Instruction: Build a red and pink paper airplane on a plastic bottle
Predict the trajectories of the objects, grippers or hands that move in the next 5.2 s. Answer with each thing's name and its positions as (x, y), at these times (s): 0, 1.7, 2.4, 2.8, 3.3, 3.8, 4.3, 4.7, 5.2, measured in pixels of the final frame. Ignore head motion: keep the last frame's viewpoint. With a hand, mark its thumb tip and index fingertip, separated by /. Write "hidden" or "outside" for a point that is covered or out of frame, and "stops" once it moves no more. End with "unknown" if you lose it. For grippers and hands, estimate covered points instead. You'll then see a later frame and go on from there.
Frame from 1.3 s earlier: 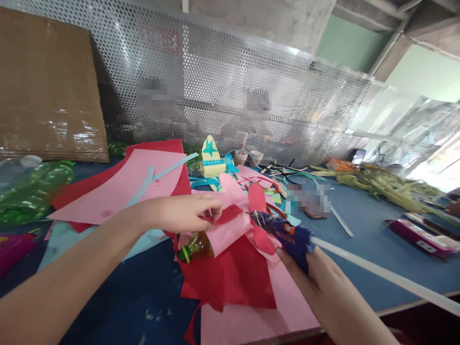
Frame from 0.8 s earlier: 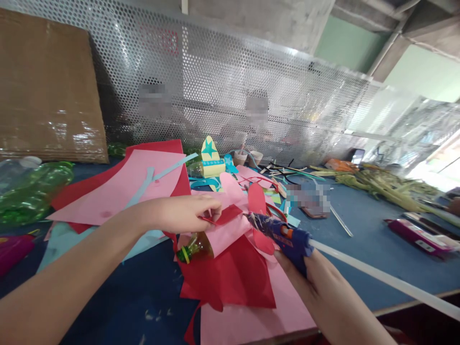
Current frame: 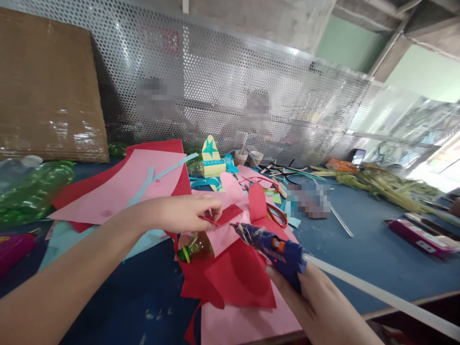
blue hot glue gun: (277, 249) (333, 234) (333, 244) (333, 244) (333, 244) hidden hidden hidden hidden
red and pink bottle airplane: (223, 234) (223, 234) (223, 234) (223, 234) (222, 219) (225, 216) (225, 220) stops
red paper strip: (226, 216) (226, 213) (208, 196) (220, 177) (241, 169) (224, 199) (223, 205) (223, 209) (224, 209)
left hand: (211, 226)/(211, 226) (209, 224)/(210, 222) (217, 203)/(211, 205) (228, 184)/(226, 186) (222, 205)/(210, 186) (212, 231)/(213, 214) (208, 242)/(212, 199) (207, 241)/(214, 205) (207, 240)/(214, 205)
right hand: (273, 271)/(265, 256) (327, 234)/(332, 253) (322, 215)/(329, 226) (267, 163)/(262, 184) (248, 166)/(247, 162) (230, 190)/(226, 191) (231, 197)/(231, 196) stops

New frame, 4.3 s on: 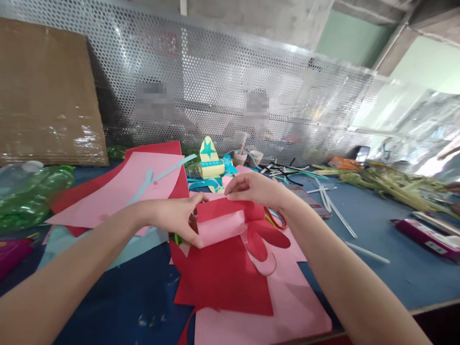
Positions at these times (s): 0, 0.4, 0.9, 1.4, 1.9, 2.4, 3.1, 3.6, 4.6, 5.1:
red paper strip: (219, 208) (219, 212) stops
left hand: (203, 247)/(209, 202) (202, 245)/(210, 208) (201, 245)/(211, 208) (202, 246)/(213, 205) (201, 246)/(211, 206) (202, 247)/(214, 208) (201, 249)/(212, 210) (213, 227)/(213, 208) (216, 216)/(212, 211) (209, 223)/(211, 210)
right hand: (227, 200)/(227, 199) (227, 203)/(226, 201) (227, 203)/(225, 202) (226, 204)/(225, 200) (227, 206)/(227, 201) (230, 203)/(229, 200) (227, 209)/(227, 204) (226, 210)/(226, 205) (237, 215)/(235, 210) (240, 218)/(235, 211)

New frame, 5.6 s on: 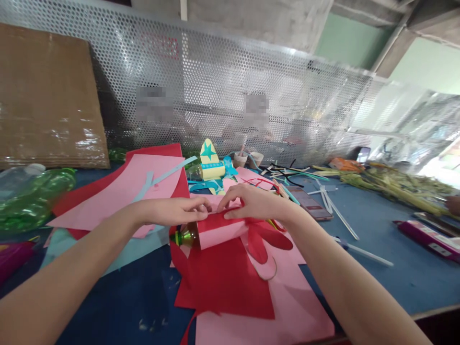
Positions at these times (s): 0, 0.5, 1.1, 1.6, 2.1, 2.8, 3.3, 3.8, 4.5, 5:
red and pink bottle airplane: (221, 230) (221, 231) (218, 220) (213, 185) (211, 191) (215, 193) (210, 198) (203, 201) (208, 200) (208, 200)
red paper strip: (219, 220) (219, 220) (215, 209) (203, 179) (204, 188) (205, 188) (201, 190) stops
left hand: (212, 217)/(214, 216) (208, 215)/(213, 216) (213, 224)/(216, 201) (202, 191)/(199, 175) (205, 202)/(204, 177) (209, 194)/(213, 183) (204, 208)/(205, 183) (199, 206)/(199, 190) (222, 222)/(219, 229) (216, 217)/(224, 203)
right hand: (226, 217)/(218, 215) (236, 216)/(225, 218) (236, 186)/(229, 183) (245, 163)/(231, 176) (245, 169)/(233, 180) (236, 172)/(229, 177) (231, 175)/(228, 187) (252, 170)/(253, 170) (271, 178)/(268, 179) (265, 182)/(261, 183)

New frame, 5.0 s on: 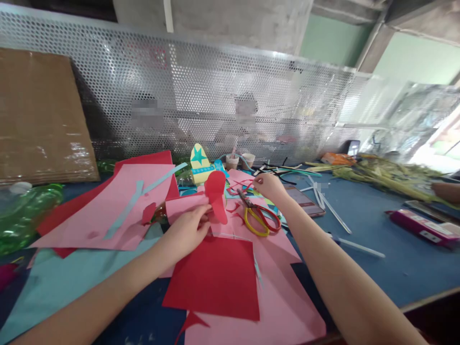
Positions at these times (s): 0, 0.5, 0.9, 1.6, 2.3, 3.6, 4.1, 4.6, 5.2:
cut red paper sheet: (214, 276) (215, 277) (245, 212) (241, 200) (237, 188) stops
left hand: (206, 223)/(214, 208) (209, 221)/(213, 211) (207, 214)/(214, 215) (214, 222)/(219, 222) (220, 230)/(223, 221) (221, 236)/(218, 206) (222, 236)/(222, 212) (222, 237)/(226, 216) (224, 238)/(227, 216)
right hand: (256, 184)/(253, 185) (242, 258)/(250, 247) (263, 196)/(257, 195) unknown

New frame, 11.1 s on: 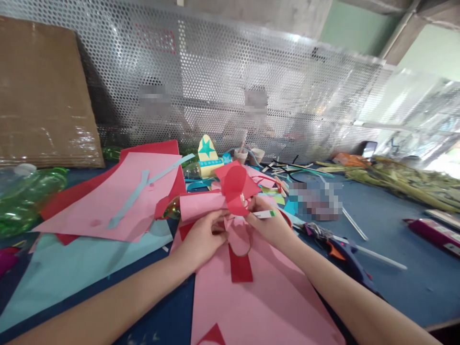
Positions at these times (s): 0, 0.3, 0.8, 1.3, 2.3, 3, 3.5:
left hand: (226, 236)/(232, 213) (228, 235)/(234, 213) (228, 235)/(232, 211) (229, 235)/(229, 200) (228, 234)/(226, 198) stops
right hand: (244, 214)/(251, 215) (248, 211)/(255, 214) (249, 215)/(257, 217) (248, 220)/(254, 222) (244, 211)/(251, 213) (246, 210)/(254, 212) (252, 218)/(259, 218)

